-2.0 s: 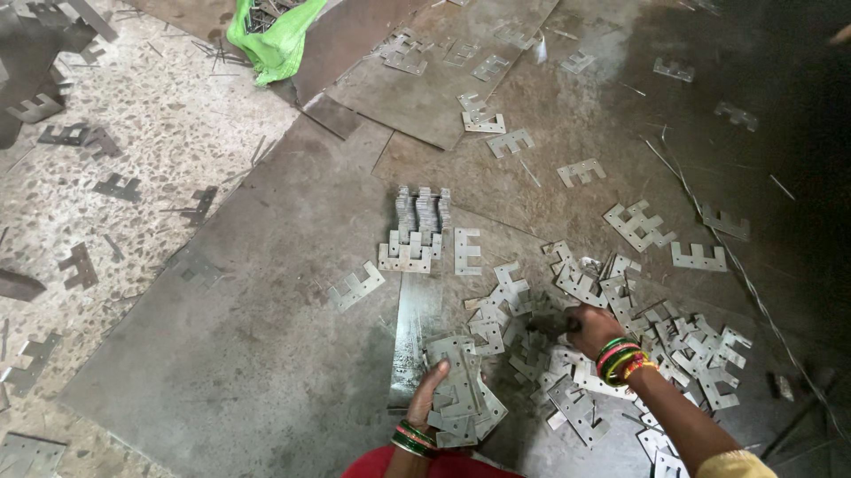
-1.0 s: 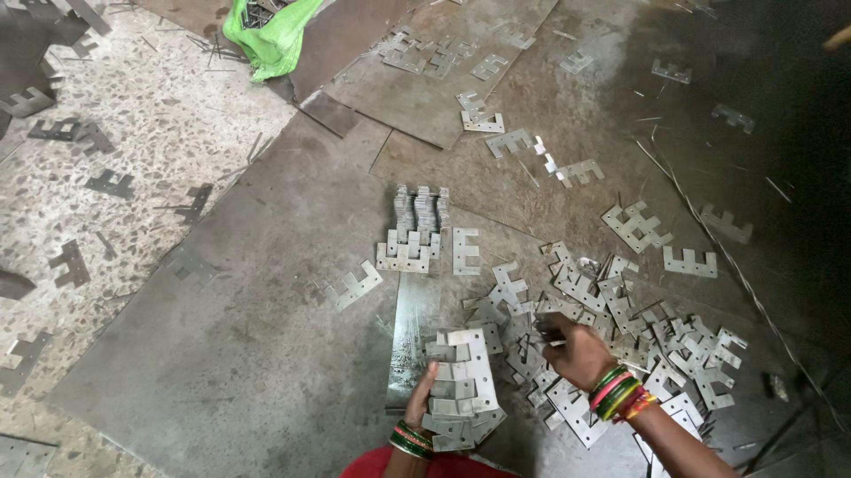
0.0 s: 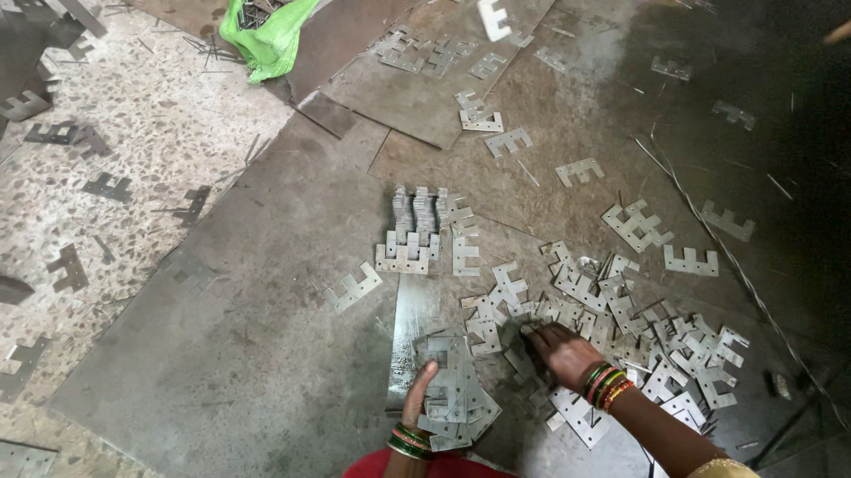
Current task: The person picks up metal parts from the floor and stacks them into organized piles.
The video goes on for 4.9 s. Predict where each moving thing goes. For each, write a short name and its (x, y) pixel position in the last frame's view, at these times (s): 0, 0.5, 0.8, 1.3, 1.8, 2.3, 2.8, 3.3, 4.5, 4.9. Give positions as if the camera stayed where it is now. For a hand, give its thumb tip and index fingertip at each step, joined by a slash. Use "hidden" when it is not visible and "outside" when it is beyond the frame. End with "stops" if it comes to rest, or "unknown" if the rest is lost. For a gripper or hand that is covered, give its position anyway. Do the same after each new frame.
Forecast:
bunch of E-shaped metal plates: (455, 390) (454, 391) (455, 392) (452, 388) (454, 389) (447, 372) (442, 366) (428, 368) stops
left hand: (432, 364)/(448, 358) (432, 362)/(448, 356) (431, 363)/(453, 359) (428, 362)/(454, 362) (425, 362)/(455, 359) (423, 349)/(437, 338) (470, 367)/(450, 335) (396, 327)/(413, 338) (429, 351)/(413, 313) (388, 318)/(405, 299)
right hand: (553, 369)/(529, 331) (553, 350)/(539, 328) (549, 335)/(539, 311) (569, 323)/(562, 304) (517, 374)/(523, 360) (481, 349)/(481, 336) (448, 389)/(473, 314) (449, 395)/(452, 324) (460, 388)/(463, 318) (442, 402)/(455, 318)

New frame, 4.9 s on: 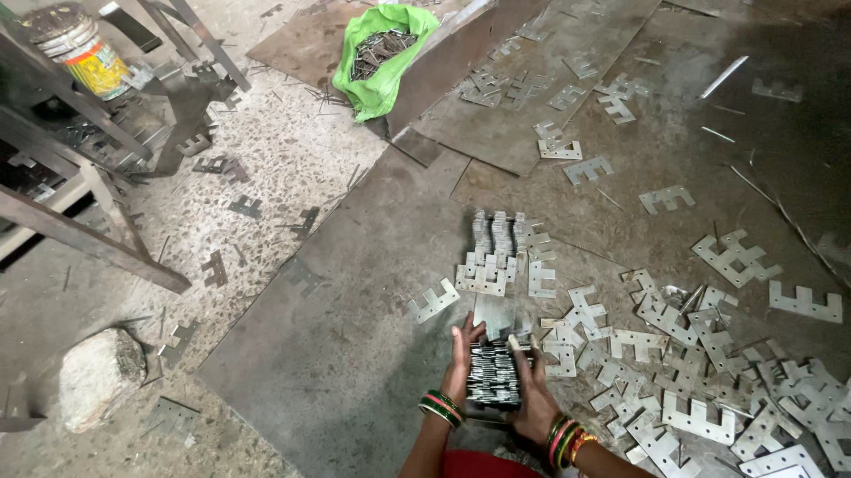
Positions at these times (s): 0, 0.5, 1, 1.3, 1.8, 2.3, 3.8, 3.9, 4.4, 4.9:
bunch of E-shaped metal plates: (495, 373) (502, 369) (498, 372) (505, 372) (508, 374) (508, 377) (487, 281) (491, 261) (489, 273) (491, 275)
E-shaped metal plate: (541, 276) (541, 276) (541, 276) (541, 276) (541, 276) (541, 276) hidden hidden hidden (563, 291)
left hand: (453, 323)/(470, 308) (468, 323)/(490, 330) (468, 333)/(477, 320) (477, 337)/(484, 341) (476, 346)/(480, 338) (474, 338)/(485, 350) (473, 252)/(448, 211) (464, 224)/(443, 210) (444, 235)/(442, 229) (438, 299)/(423, 279)
right hand: (504, 412)/(518, 330) (515, 402)/(531, 334) (530, 399)/(518, 341) (535, 394)/(521, 333) (540, 343)/(517, 323) (520, 405)/(523, 330) (501, 321)/(511, 267) (505, 300)/(527, 246) (512, 286)/(534, 239) (579, 335)/(576, 307)

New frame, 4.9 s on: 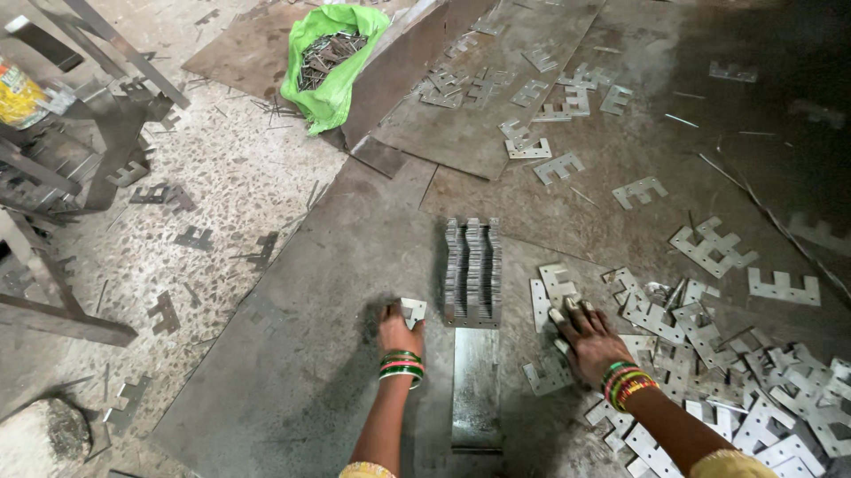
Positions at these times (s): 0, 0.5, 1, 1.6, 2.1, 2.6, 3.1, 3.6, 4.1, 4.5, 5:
handful of E-shaped metal plates: hidden hidden (517, 379) (534, 408) (528, 419) (532, 421) (531, 420) (544, 424) stops
E-shaped metal plate: (411, 312) (396, 313) (514, 376) hidden hidden hidden hidden hidden hidden hidden hidden
left hand: (418, 324)/(400, 304) (419, 324)/(399, 303) (524, 370)/(506, 346) (543, 394)/(525, 368) (521, 389)/(512, 371) (540, 405)/(525, 370) (540, 404)/(521, 366) (512, 379)/(540, 371) (515, 382)/(532, 367) (513, 385)/(529, 368) (504, 376)/(539, 370)
right hand: (567, 348)/(561, 317) (583, 335)/(608, 322) (659, 338)/(662, 325) (588, 403)/(588, 383) (608, 406)/(576, 372) (602, 402)/(594, 374) (609, 381)/(606, 359) (607, 400)/(610, 372) (626, 392)/(629, 394) (616, 399)/(621, 398) (610, 364)/(622, 369)

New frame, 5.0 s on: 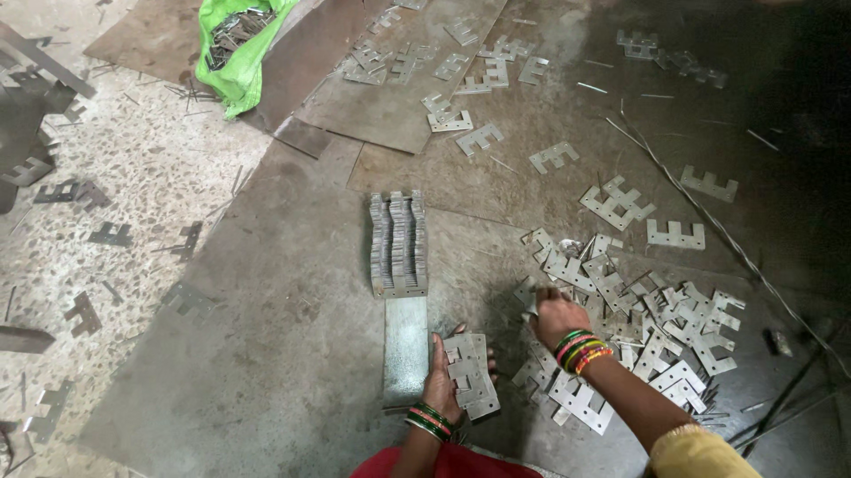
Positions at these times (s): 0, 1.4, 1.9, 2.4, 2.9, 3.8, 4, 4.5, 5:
handful of E-shaped metal plates: (471, 376) (486, 383) (485, 382) (495, 387) (499, 392) (506, 382) (505, 380) (496, 365) (492, 357)
left hand: (431, 336)/(466, 329) (455, 341)/(489, 345) (448, 346)/(497, 353) (464, 347)/(505, 359) (460, 349)/(514, 364) (491, 349)/(510, 355) (486, 348)/(510, 355) (476, 337)/(506, 346) (477, 331)/(500, 336)
right hand: (533, 317)/(545, 321) (575, 390)/(552, 361) (561, 401)/(564, 367) (567, 385)/(563, 369) (559, 389)/(564, 383) (614, 375)/(605, 345) (585, 357)/(579, 335) (599, 305)/(603, 286) (566, 280)/(566, 258)

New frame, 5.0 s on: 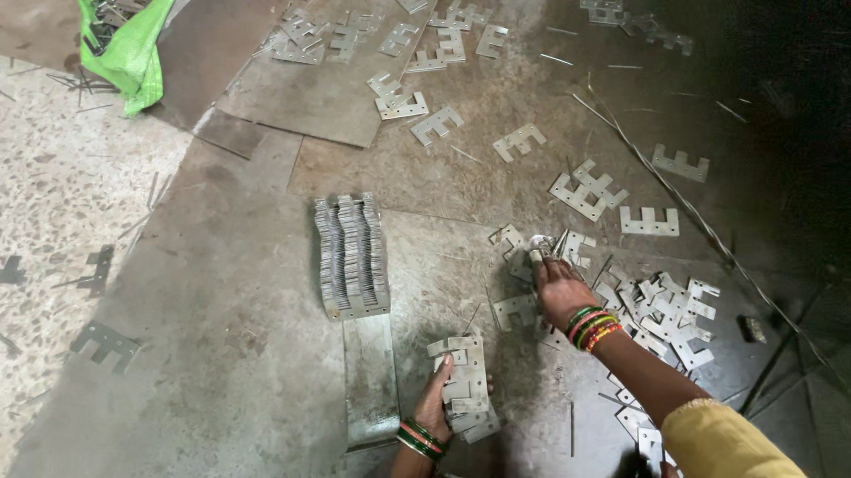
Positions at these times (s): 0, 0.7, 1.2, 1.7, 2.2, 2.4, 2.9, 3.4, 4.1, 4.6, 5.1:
handful of E-shaped metal plates: (465, 385) (459, 376) (465, 377) (459, 377) (458, 378) (459, 373) (452, 373) (455, 374) (448, 372) (466, 375) (463, 385)
left hand: (447, 358)/(473, 358) (460, 361)/(460, 346) (451, 354)/(468, 351) (451, 353)/(466, 350) (441, 353)/(466, 353) (440, 354)/(462, 350) (443, 354)/(467, 355) (440, 357)/(463, 346) (446, 351)/(461, 348) (461, 368)/(470, 358) (467, 374)/(471, 367)
right hand: (541, 288)/(540, 263) (526, 260)/(536, 239) (538, 316)/(518, 282) (518, 321)/(505, 312) (501, 353)/(508, 317) (509, 338)/(514, 322) (548, 266)/(567, 257) (588, 261)/(590, 257) (547, 316)/(575, 299) (536, 339)/(534, 313) (604, 321)/(591, 295)

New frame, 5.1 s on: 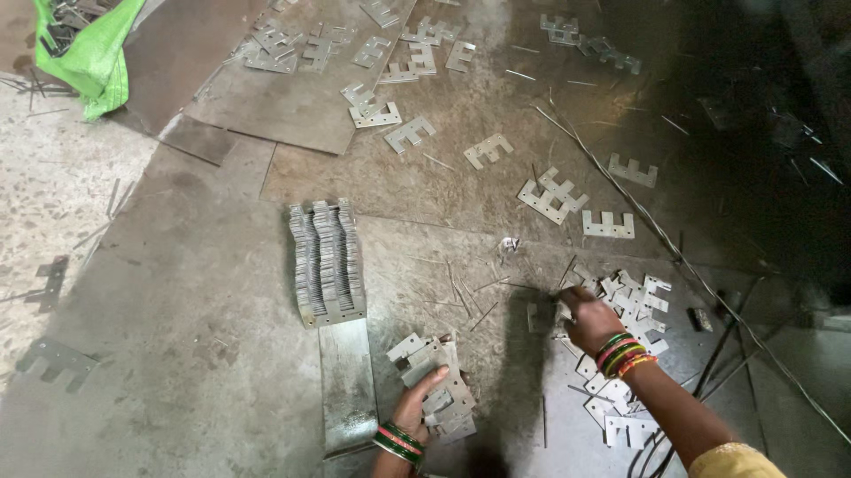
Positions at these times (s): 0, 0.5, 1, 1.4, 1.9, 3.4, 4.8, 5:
handful of E-shaped metal plates: (439, 385) (460, 422) (499, 417) (497, 427) (495, 428) (496, 431) (485, 424) (481, 423)
left hand: (443, 374)/(447, 368) (463, 401)/(472, 396) (494, 393)/(511, 390) (499, 404)/(511, 403) (502, 410)/(512, 407) (499, 409)/(516, 409) (480, 406)/(501, 408) (467, 397)/(498, 405)
right hand: (570, 318)/(557, 293) (567, 355)/(555, 326) (630, 377)/(610, 351) (635, 410)/(615, 377) (646, 411)/(625, 382) (606, 366)/(634, 364) (638, 320)/(630, 291) (619, 336)/(617, 319)

